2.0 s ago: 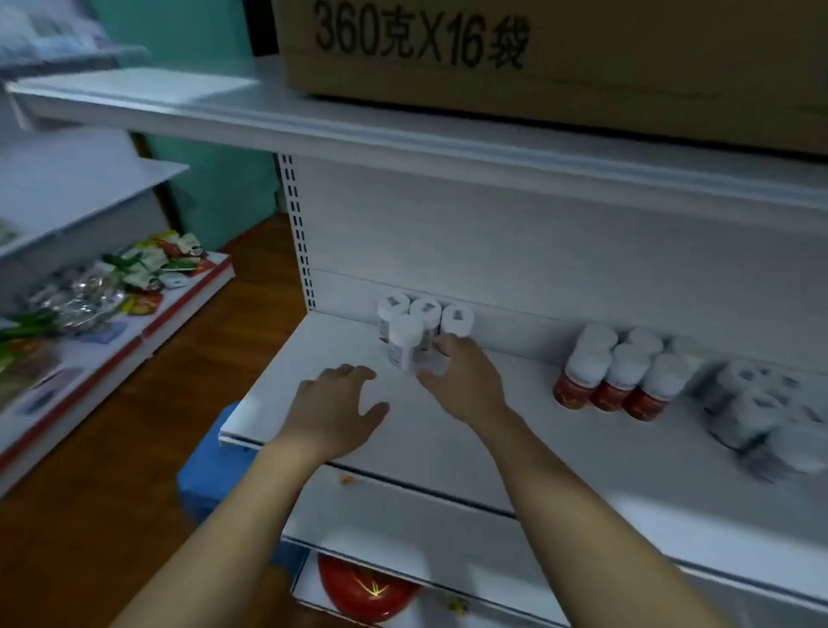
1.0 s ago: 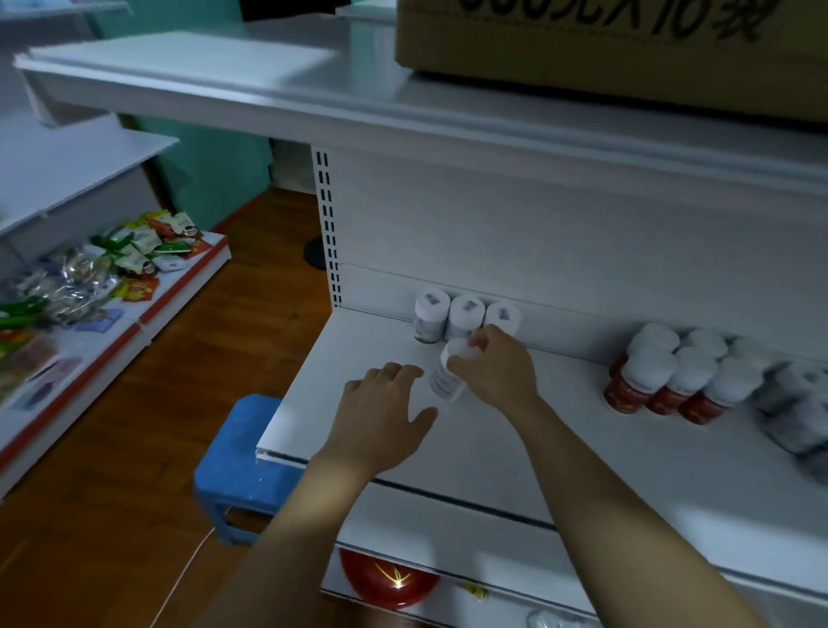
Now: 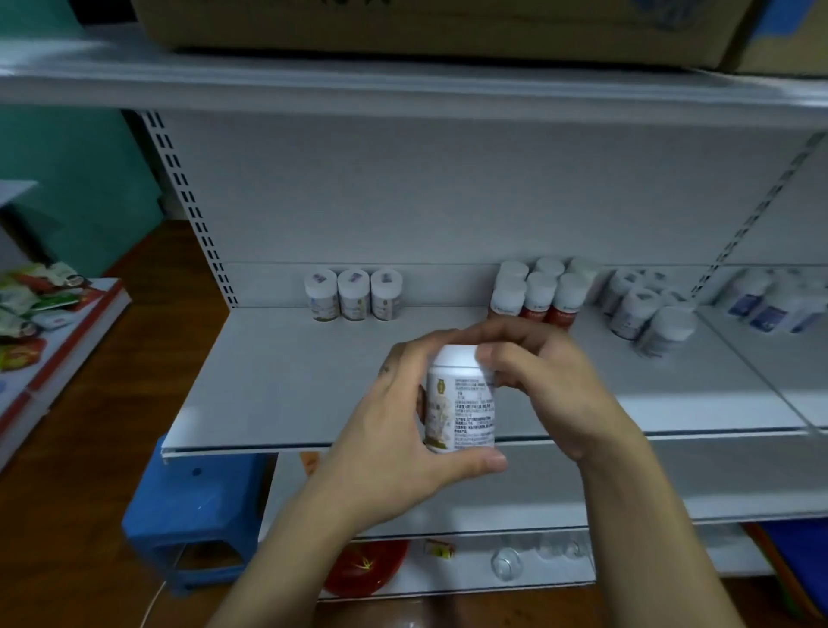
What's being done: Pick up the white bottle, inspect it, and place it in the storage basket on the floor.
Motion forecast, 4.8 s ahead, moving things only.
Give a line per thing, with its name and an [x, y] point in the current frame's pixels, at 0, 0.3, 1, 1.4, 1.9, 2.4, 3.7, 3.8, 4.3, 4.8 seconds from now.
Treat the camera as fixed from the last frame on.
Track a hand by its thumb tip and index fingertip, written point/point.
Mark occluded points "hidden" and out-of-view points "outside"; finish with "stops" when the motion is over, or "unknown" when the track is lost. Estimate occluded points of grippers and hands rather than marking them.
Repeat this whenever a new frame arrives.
white bottle with plain cap: [459, 399] [492, 409] [458, 393] [456, 373] [420, 383] [433, 376] [404, 381] [413, 371] [418, 379] [411, 376]
left hand: [506, 465]/[469, 335] [547, 474]/[486, 325] [526, 469]/[451, 329] [477, 444]/[427, 335] [454, 440]/[393, 350] [444, 424]/[408, 349] [436, 401]/[409, 346] [425, 388]/[398, 346] [409, 376]/[408, 349] [406, 396]/[393, 362]
right hand: [477, 353]/[455, 346] [505, 359]/[489, 356] [469, 374]/[463, 353] [471, 361]/[453, 338] [433, 380]/[412, 357] [450, 370]/[425, 347] [427, 380]/[415, 362] [444, 365]/[425, 355] [438, 384]/[435, 356] [439, 373]/[432, 359]

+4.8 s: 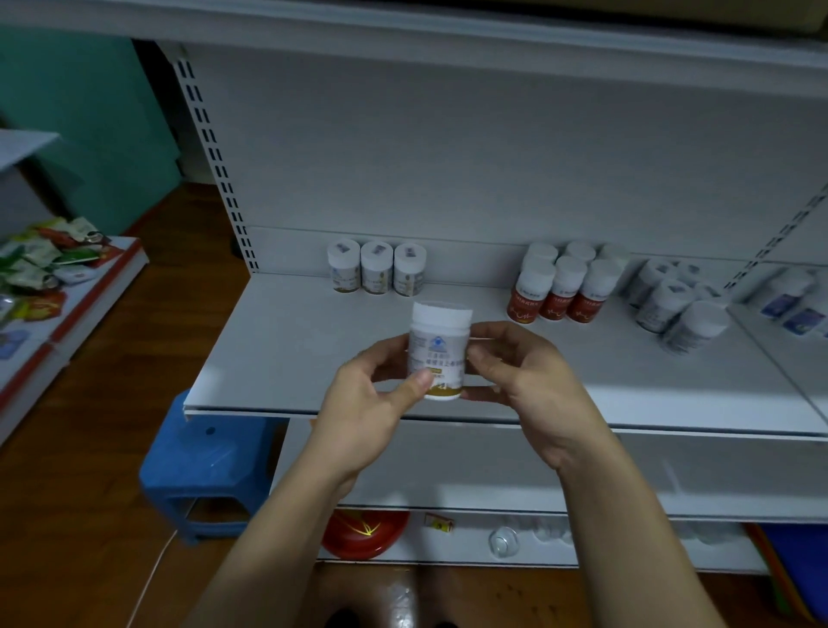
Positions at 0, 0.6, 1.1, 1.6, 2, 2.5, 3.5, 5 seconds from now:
white bottle with plain cap: [439, 351] [436, 354] [475, 318] [543, 349] [577, 370] [658, 407] outside hidden
left hand: [432, 371]/[419, 335] [444, 388]/[431, 322] [488, 335]/[470, 297] [545, 388]/[527, 337] [585, 407]/[564, 354] [645, 443]/[636, 388] outside outside
right hand: [466, 350]/[460, 335] [452, 390]/[445, 329] [500, 322]/[486, 298] [531, 363]/[549, 326] [561, 382]/[583, 349] [634, 407]/[672, 384] outside unknown

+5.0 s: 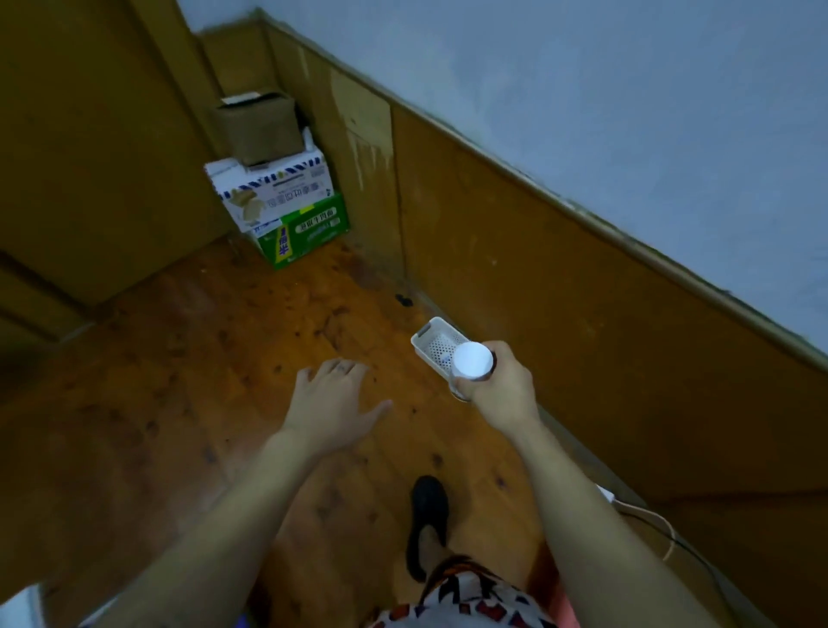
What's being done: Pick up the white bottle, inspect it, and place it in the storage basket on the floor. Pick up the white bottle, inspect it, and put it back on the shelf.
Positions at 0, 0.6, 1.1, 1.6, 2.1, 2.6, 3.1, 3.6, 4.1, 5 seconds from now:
white bottle with plain cap: [472, 368] [438, 265] [429, 285] [442, 320] [445, 332] [434, 329] [434, 327] [419, 288] [384, 202] hidden
left hand: [394, 396]/[369, 359] [400, 274]/[389, 260] [387, 264]/[384, 259] [412, 303]/[408, 291] [427, 321]/[423, 310] [428, 325]/[425, 312] [427, 321]/[422, 309] [405, 254]/[399, 240] [316, 102]/[296, 71] outside
right hand: [451, 379]/[479, 347] [427, 280]/[443, 260] [414, 278]/[433, 269] [431, 313]/[447, 306] [438, 333]/[450, 325] [434, 335]/[440, 324] [430, 339]/[437, 327] [413, 261]/[422, 249] [326, 107]/[336, 81] outside

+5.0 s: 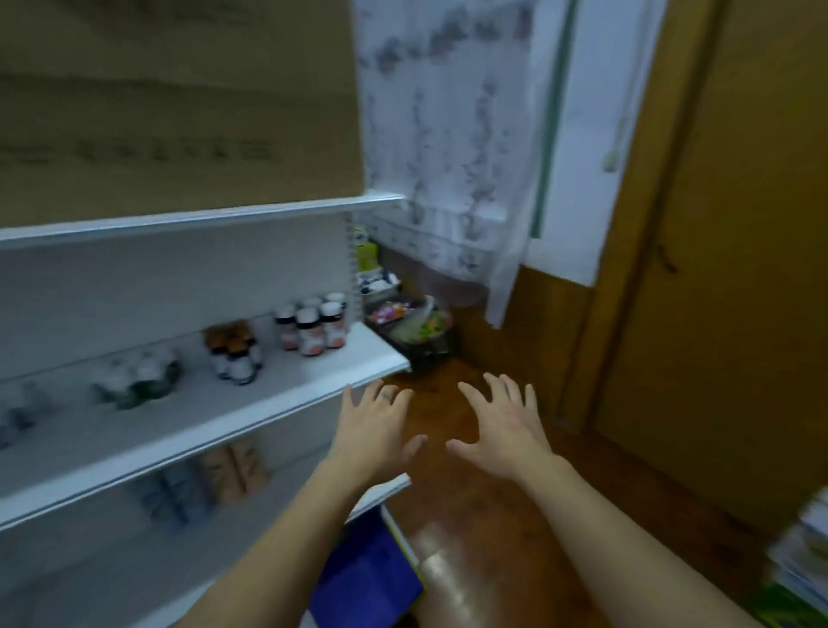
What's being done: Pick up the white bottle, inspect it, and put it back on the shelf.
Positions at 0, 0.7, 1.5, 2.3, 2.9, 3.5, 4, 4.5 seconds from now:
left hand: [430, 425]/[414, 379] outside unknown
right hand: [443, 432]/[461, 373] outside unknown

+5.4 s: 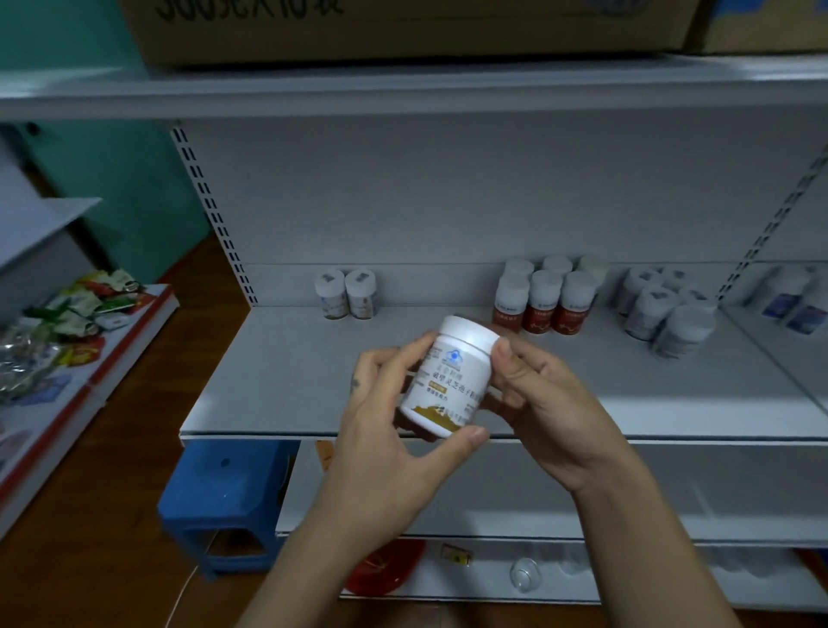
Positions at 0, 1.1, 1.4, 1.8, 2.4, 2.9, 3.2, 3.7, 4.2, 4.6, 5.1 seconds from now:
white bottle with marked cap: [450, 377] [441, 359] [456, 338] [503, 344] [471, 355] [369, 303] [329, 277] [339, 266] [306, 277] stops
white bottle with marked cap: [362, 294] [362, 294] [362, 294] [362, 294] [362, 294] [362, 294] [362, 294] [362, 294] [358, 294] [343, 289] [310, 339]
left hand: [492, 438]/[450, 334] [477, 409]/[439, 336] [460, 384]/[426, 349] [482, 382]/[464, 363] [471, 407]/[444, 362] [422, 367]/[391, 340] [383, 347]/[360, 328] [323, 328]/[310, 313] [312, 323]/[302, 306] [302, 328]/[291, 302] [298, 366]/[274, 321]
right hand: [494, 334]/[451, 321] [474, 339]/[448, 305] [497, 309]/[451, 310] [491, 343]/[483, 306] [476, 372]/[480, 321] [419, 327]/[414, 309] [384, 311]/[391, 297] [381, 294]/[394, 274] [342, 286]/[360, 274] [333, 279]/[345, 264] [322, 313]/[309, 304]

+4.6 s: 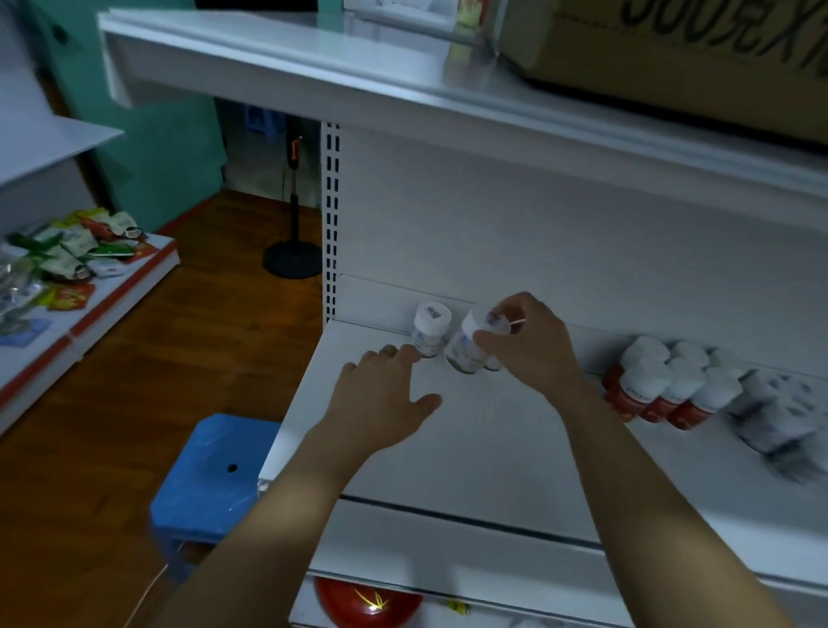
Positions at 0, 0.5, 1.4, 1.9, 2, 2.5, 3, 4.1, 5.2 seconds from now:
white bottle with marked cap: [474, 341] [490, 428] [526, 462] [501, 447] [508, 442] [501, 447] [512, 428] [470, 408] [493, 430]
left hand: [441, 389]/[419, 347] [521, 491]/[479, 412] [584, 562]/[520, 429] [531, 508]/[488, 412] [535, 500]/[498, 415] [545, 528]/[500, 422] [512, 460]/[508, 399] [469, 433]/[455, 395] [516, 493]/[481, 420]
right hand: [477, 332]/[494, 318] [534, 411]/[510, 390] [564, 441]/[539, 412] [561, 415]/[523, 395] [564, 424]/[522, 386] [541, 431]/[517, 393] [568, 398]/[524, 360] [510, 393]/[484, 354] [523, 392]/[501, 393]

